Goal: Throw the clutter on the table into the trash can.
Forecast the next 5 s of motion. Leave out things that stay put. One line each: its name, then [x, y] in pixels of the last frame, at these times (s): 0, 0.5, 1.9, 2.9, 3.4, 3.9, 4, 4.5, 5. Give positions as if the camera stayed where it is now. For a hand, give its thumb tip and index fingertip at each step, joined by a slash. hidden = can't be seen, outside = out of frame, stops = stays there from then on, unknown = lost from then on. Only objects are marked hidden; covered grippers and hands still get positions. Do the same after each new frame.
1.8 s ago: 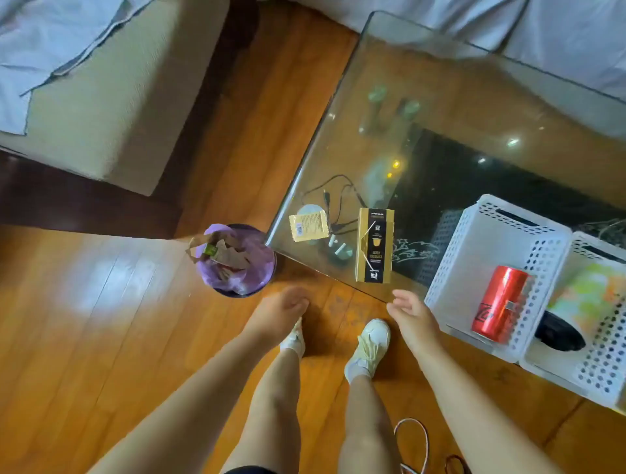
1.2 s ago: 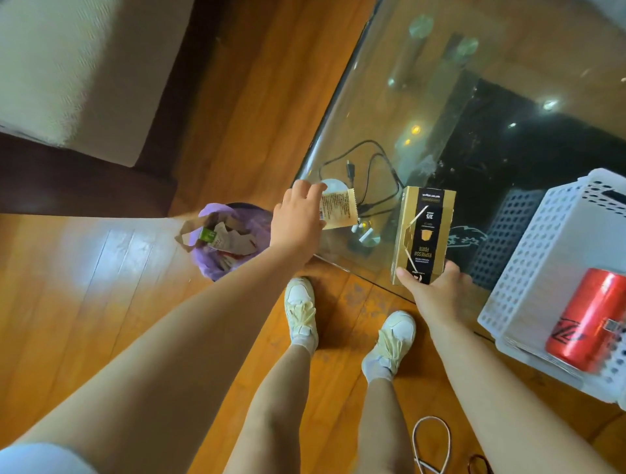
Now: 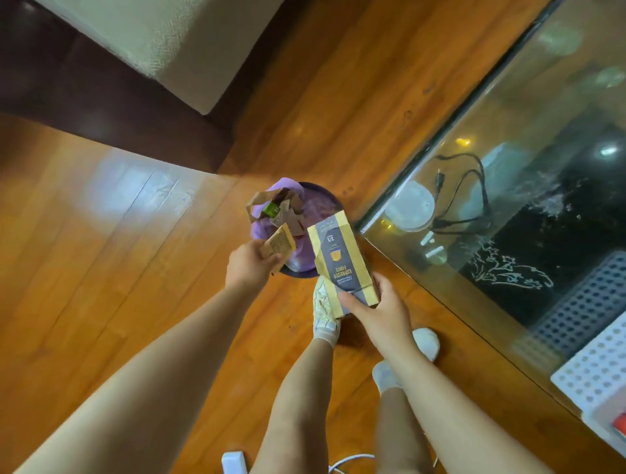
gold and black coffee box: [342, 264] [312, 240] [312, 240] [312, 240] [312, 240] hidden hidden hidden hidden
red soda can: [620, 424] [620, 424] [620, 424] outside [368, 340] [272, 269] [275, 258] [283, 234] [285, 239]
colorful cup with black lid and straw: outside outside outside outside [506, 317] [311, 252] [310, 244] [309, 225] [311, 233]
left hand: [278, 254]/[274, 252] [275, 243]/[256, 223] outside outside [373, 333]/[371, 343] [273, 264]/[275, 276] [278, 255]/[278, 263] [278, 243]/[275, 250] [241, 317]/[250, 316]
right hand: [338, 293]/[359, 273] [319, 263]/[347, 245] outside outside [567, 415]/[502, 339] [307, 254]/[328, 260] [307, 243]/[329, 248] [319, 232]/[339, 224] [328, 295]/[338, 280]

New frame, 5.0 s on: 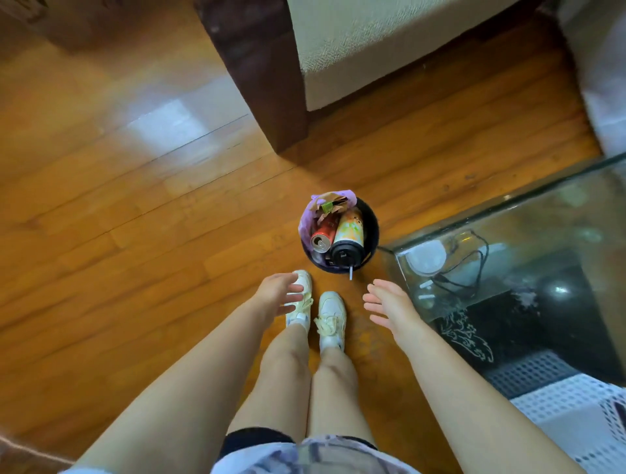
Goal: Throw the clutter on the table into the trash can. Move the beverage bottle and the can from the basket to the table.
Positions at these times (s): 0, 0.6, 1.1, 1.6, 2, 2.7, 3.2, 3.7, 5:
left hand: [295, 275]/[299, 277] [179, 442]/[199, 427] outside outside outside unknown
right hand: [368, 287]/[372, 281] [382, 390]/[385, 395] [104, 383]/[107, 383] outside outside outside outside outside outside

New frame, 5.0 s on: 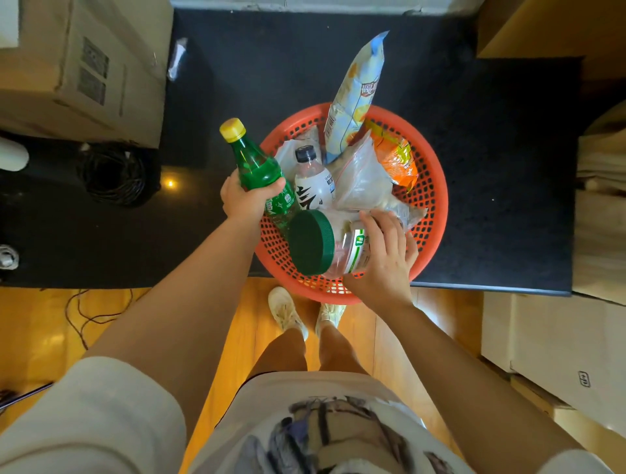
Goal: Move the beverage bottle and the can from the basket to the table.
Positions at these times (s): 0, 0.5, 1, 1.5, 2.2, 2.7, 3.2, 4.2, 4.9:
green soda bottle with yellow cap: [262, 181] [258, 188] [249, 245] outside outside outside outside outside outside
clear jar with green lid: [331, 242] [386, 252] [362, 457] outside outside outside outside outside outside
left hand: [285, 181]/[260, 168] [277, 207]/[250, 171] [243, 277]/[260, 225] outside outside outside outside outside outside
right hand: [341, 268]/[363, 212] [351, 292]/[422, 245] [311, 462]/outside outside outside outside outside outside outside

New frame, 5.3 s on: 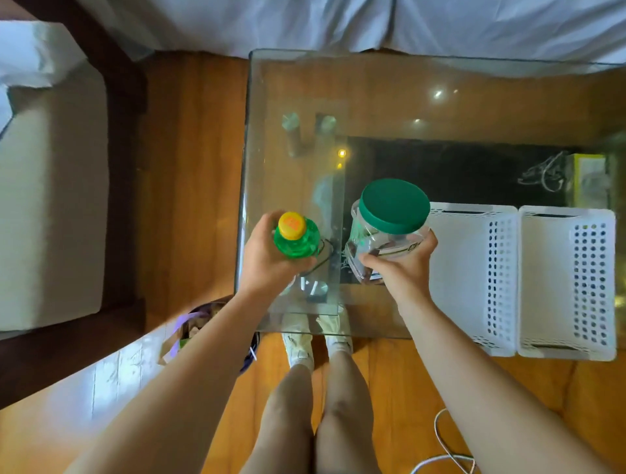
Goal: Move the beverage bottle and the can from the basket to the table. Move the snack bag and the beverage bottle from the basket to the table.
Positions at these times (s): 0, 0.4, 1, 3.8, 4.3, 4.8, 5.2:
green soda bottle with yellow cap: [296, 237] [297, 254] stops
clear jar with green lid: [387, 229] [382, 219] [381, 243] stops
left hand: [318, 258]/[292, 218] [313, 278]/[290, 235] [308, 285]/[265, 250] unknown
right hand: [362, 254]/[415, 223] [357, 250]/[409, 215] [373, 281]/[387, 266] outside outside outside outside

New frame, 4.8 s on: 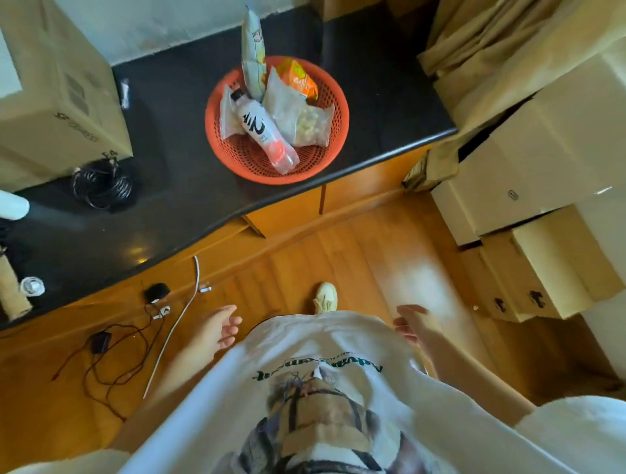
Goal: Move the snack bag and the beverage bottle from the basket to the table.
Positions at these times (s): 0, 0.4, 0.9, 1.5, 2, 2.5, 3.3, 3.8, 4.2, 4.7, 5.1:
white and pink bottle with black cap: [264, 131] [264, 131] [264, 131] [263, 125] [243, 114] [326, 120] outside outside outside hidden hidden
clear zip bag of snacks: [312, 125] [312, 125] [312, 125] [302, 122] [303, 122] [391, 192] outside outside outside outside outside
left hand: [234, 308]/[237, 309] [218, 284]/[223, 289] [263, 134]/[253, 137] [273, 119]/[264, 124] [253, 116]/[242, 103] [329, 102]/[342, 133] outside outside outside unknown
right hand: [399, 316]/[396, 315] [354, 208]/[351, 208] [315, 129]/[316, 119] [307, 127]/[311, 102] [306, 128]/[313, 111] [374, 192]/[385, 184] outside outside outside outside outside

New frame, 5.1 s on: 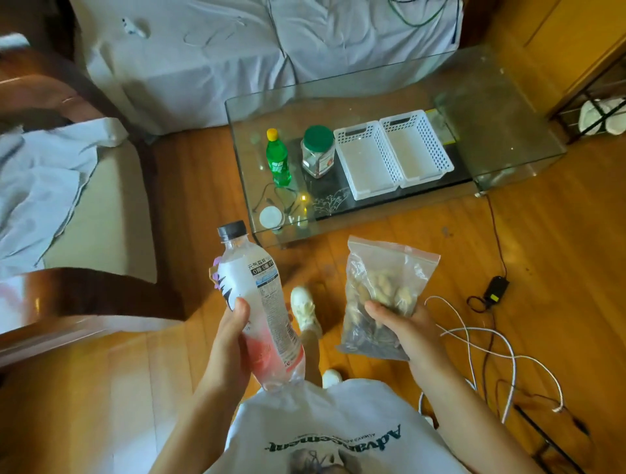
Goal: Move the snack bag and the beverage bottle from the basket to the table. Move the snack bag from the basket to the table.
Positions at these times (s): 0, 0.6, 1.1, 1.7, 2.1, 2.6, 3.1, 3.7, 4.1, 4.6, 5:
white and pink bottle with black cap: [261, 308] [269, 150] [281, 182] [282, 186] [284, 185] [284, 185] hidden hidden hidden hidden hidden
clear zip bag of snacks: [385, 298] [340, 154] [320, 191] [318, 194] [319, 190] [319, 190] hidden hidden hidden hidden hidden
left hand: [253, 308]/[276, 285] [289, 157]/[268, 145] [296, 190]/[277, 174] [295, 192]/[276, 179] [289, 206]/[272, 208] [281, 246]/[282, 238] outside outside outside outside unknown
right hand: [365, 307]/[372, 290] [328, 162]/[333, 155] [312, 194]/[318, 194] [313, 196]/[323, 194] [327, 186]/[331, 182] [344, 197]/[339, 198] [256, 314]/[260, 315] outside outside outside outside

